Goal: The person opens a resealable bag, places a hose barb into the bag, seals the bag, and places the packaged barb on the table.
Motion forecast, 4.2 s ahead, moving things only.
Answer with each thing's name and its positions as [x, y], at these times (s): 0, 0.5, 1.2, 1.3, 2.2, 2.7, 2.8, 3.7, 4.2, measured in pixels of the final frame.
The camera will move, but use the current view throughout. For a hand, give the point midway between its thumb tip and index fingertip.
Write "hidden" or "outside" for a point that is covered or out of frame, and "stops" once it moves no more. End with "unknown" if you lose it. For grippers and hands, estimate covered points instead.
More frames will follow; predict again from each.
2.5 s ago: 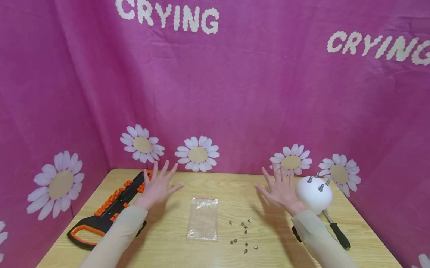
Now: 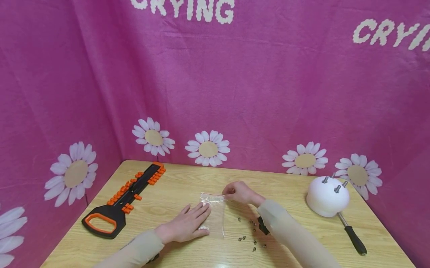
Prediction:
right hand: [226, 193] [229, 198] [227, 202] [227, 202] [228, 207] [228, 209] [228, 209] [225, 211] [224, 212]

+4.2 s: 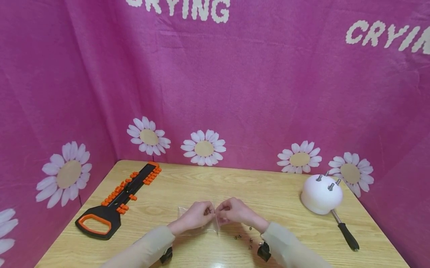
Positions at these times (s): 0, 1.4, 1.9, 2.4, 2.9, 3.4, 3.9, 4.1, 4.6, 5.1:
clear resealable plastic bag: [210, 220] [211, 221] [213, 218] [210, 214] [208, 214] [212, 211] [213, 216] [213, 217] [213, 212] [213, 213]
left hand: [216, 212] [218, 211] [215, 210] [208, 204] [207, 205] [217, 202] [217, 208] stops
right hand: [220, 211] [220, 211] [223, 208] [227, 203] [228, 203] [225, 203] stops

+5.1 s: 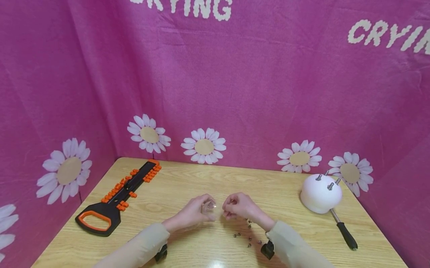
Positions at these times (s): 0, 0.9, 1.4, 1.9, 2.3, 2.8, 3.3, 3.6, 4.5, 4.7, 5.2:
small metal hose barb: hidden [254, 215] [254, 215] [254, 215] [254, 215] [254, 215] [253, 213] [251, 211] [216, 208] [213, 210] hidden
right hand: [226, 205] [238, 196] [255, 208] [256, 212] [255, 212] [255, 211] [255, 209] [253, 207] [221, 204] [217, 205] [234, 202]

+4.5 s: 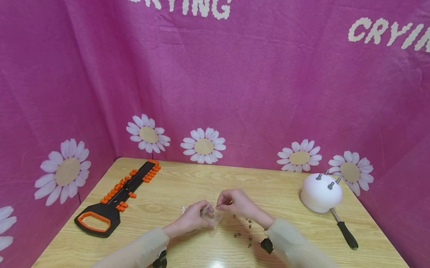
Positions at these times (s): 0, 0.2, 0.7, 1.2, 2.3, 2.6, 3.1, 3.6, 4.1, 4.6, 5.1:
small metal hose barb: [247, 218] [247, 218] [247, 218] [247, 218] [245, 216] [241, 210] [224, 209] [217, 210] hidden hidden hidden
right hand: [221, 204] [217, 205] [234, 202] [248, 210] [247, 209] [243, 207] [227, 205] [220, 206] [243, 210] [251, 218] [251, 216]

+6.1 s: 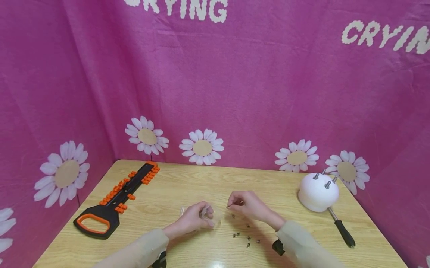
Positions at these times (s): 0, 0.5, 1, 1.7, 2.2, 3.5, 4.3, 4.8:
small metal hose barb: [228, 207] [212, 210] hidden hidden hidden hidden hidden hidden
small metal hose barb: [248, 226] [248, 226] [248, 226] [248, 226] [247, 226] [218, 210] hidden hidden
right hand: [230, 204] [216, 207] [225, 204] [249, 218] [249, 222] [222, 207] [235, 208] [236, 211]

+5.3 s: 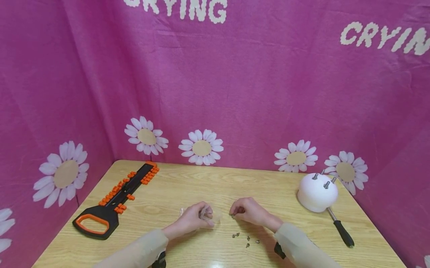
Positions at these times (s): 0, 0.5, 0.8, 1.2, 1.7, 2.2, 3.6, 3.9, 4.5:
small metal hose barb: [233, 217] [233, 217] [232, 213] [224, 209] [217, 211] hidden hidden hidden hidden
small metal hose barb: [257, 241] [257, 241] [257, 241] [257, 241] [257, 241] [257, 241] [258, 241] [258, 242] [242, 222]
right hand: [234, 211] [236, 213] [235, 210] [228, 205] [219, 207] [226, 206] [258, 237] [258, 236] [245, 217]

